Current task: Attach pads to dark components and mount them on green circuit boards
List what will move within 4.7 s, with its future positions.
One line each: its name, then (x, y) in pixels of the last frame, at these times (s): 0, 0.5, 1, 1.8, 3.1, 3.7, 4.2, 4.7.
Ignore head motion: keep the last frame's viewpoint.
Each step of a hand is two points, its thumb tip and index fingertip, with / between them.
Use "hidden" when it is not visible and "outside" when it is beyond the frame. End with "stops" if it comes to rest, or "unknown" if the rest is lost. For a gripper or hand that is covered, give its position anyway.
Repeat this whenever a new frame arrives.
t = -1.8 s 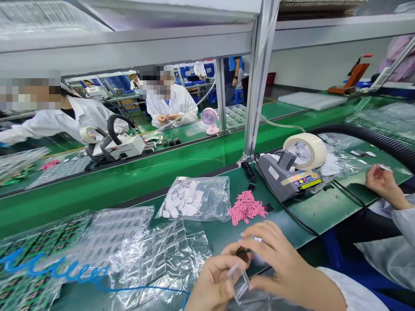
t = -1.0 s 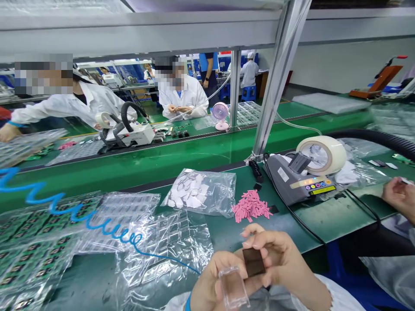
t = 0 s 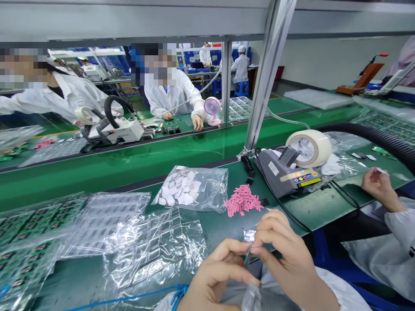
clear plastic frame: (251, 298) (249, 292) (212, 256) (226, 269) (211, 299) (252, 258) (262, 261) (271, 263)
dark glass display panel: (249, 257) (247, 251) (228, 240) (237, 245) (239, 263) (273, 241) (398, 248) (363, 241)
left hand: outside/(257, 286) outside/(255, 279) (202, 253)/(221, 248) (218, 269)/(237, 262) (197, 301)/(230, 289) (245, 258)/(260, 252) unknown
right hand: (256, 245)/(257, 252) (254, 242)/(254, 252) (251, 236)/(255, 246) (237, 255)/(227, 241) (250, 288)/(236, 243) (276, 253)/(270, 232) (393, 247)/(385, 248) (383, 248)/(355, 243)

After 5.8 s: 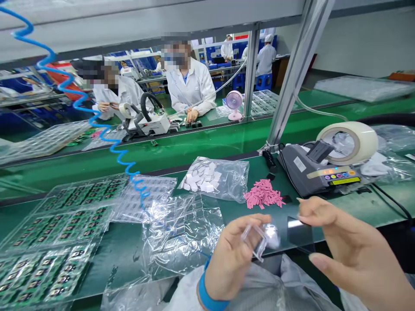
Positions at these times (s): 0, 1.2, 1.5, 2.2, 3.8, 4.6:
clear plastic frame: (254, 240) (234, 223) (241, 225) (247, 229) (240, 234) (234, 229)
dark glass display panel: (300, 234) (234, 222) (241, 225) (247, 229) (240, 235) (234, 229)
pink rubber strip: hidden hidden hidden hidden (237, 225) (230, 220)
left hand: (250, 247)/(259, 224) (226, 218)/(235, 213) (235, 220)/(245, 214) (241, 224)/(253, 217) (234, 228)/(245, 224) (226, 228)/(236, 222)
right hand: (300, 249)/(300, 229) (264, 209)/(266, 209) (247, 208)/(251, 207) (255, 203)/(256, 208) unknown

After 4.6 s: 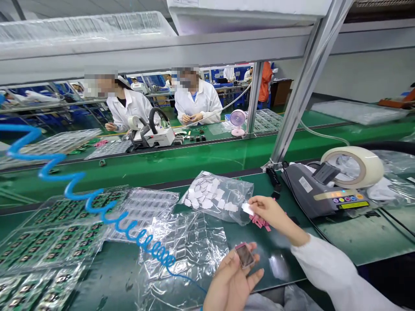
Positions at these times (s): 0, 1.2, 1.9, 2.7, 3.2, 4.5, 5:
clear plastic frame: (244, 256) (260, 256) (275, 272) (270, 281) (271, 283) (272, 270) (298, 270)
dark glass display panel: (244, 256) (260, 256) (275, 272) (269, 281) hidden hidden hidden
pink rubber strip: (241, 245) (255, 246) (269, 258) hidden hidden (270, 254) hidden
white pad: (248, 209) (271, 251) (290, 272) (276, 270) (275, 284) (274, 270) (299, 270)
left hand: (237, 254)/(247, 247) (256, 257)/(264, 249) (270, 269)/(287, 260) (255, 255)/(284, 285) (265, 273)/(282, 284) (271, 262)/(284, 268) (301, 278)/(296, 263)
right hand: (245, 205)/(247, 207) (292, 252)/(291, 260) (295, 268)/(277, 261) (288, 274)/(277, 275) outside/(276, 298) (289, 293)/(277, 286) (315, 287)/(295, 267)

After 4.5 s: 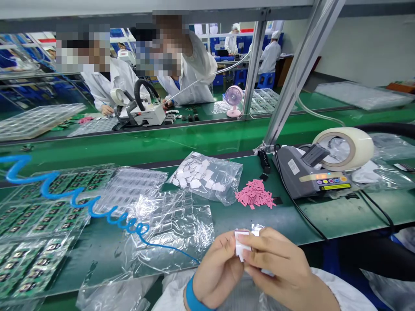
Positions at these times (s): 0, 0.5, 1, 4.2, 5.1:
clear plastic frame: (241, 245) (270, 245) (274, 237) outside (190, 232)
dark glass display panel: hidden hidden (274, 237) outside hidden
pink rubber strip: (242, 232) hidden hidden hidden (197, 229)
white pad: (243, 245) (270, 244) hidden hidden (189, 230)
green circuit board: hidden hidden hidden (64, 270) (237, 221)
small stack of green circuit boards: hidden hidden hidden (44, 279) (224, 225)
left hand: (240, 239)/(253, 243) (271, 251)/(269, 239) (273, 229)/(272, 236) outside (192, 230)/(190, 223)
right hand: (254, 265)/(243, 260) (280, 260)/(268, 243) (334, 190)/(327, 193) (55, 295)/(62, 281) (242, 223)/(232, 215)

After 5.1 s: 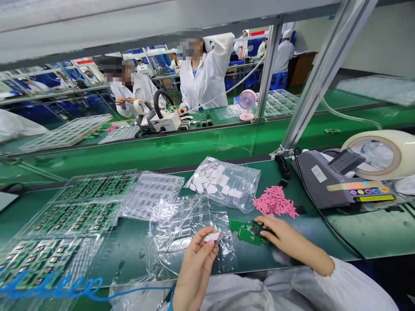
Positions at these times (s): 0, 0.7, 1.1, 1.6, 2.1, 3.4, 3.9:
clear plastic frame: (212, 238) (230, 238) (235, 233) hidden hidden hidden hidden
pink rubber strip: (219, 236) (239, 239) (245, 233) hidden hidden hidden hidden
white pad: (211, 237) (230, 237) (234, 233) hidden hidden hidden hidden
green circuit board: (257, 229) (264, 231) (268, 231) (240, 249) (243, 257) (200, 153) (185, 153)
small stack of green circuit boards: (245, 232) (249, 223) stops
left hand: (214, 237)/(211, 229) (234, 242)/(229, 224) (243, 243)/(234, 226) (260, 261)/(253, 241) (264, 274)/(252, 253) (198, 146)/(198, 149) (183, 144)/(183, 148)
right hand: (263, 231)/(252, 222) (266, 234)/(260, 229) (276, 232)/(269, 225) (262, 254)/(249, 246) (262, 256)/(252, 261) unknown

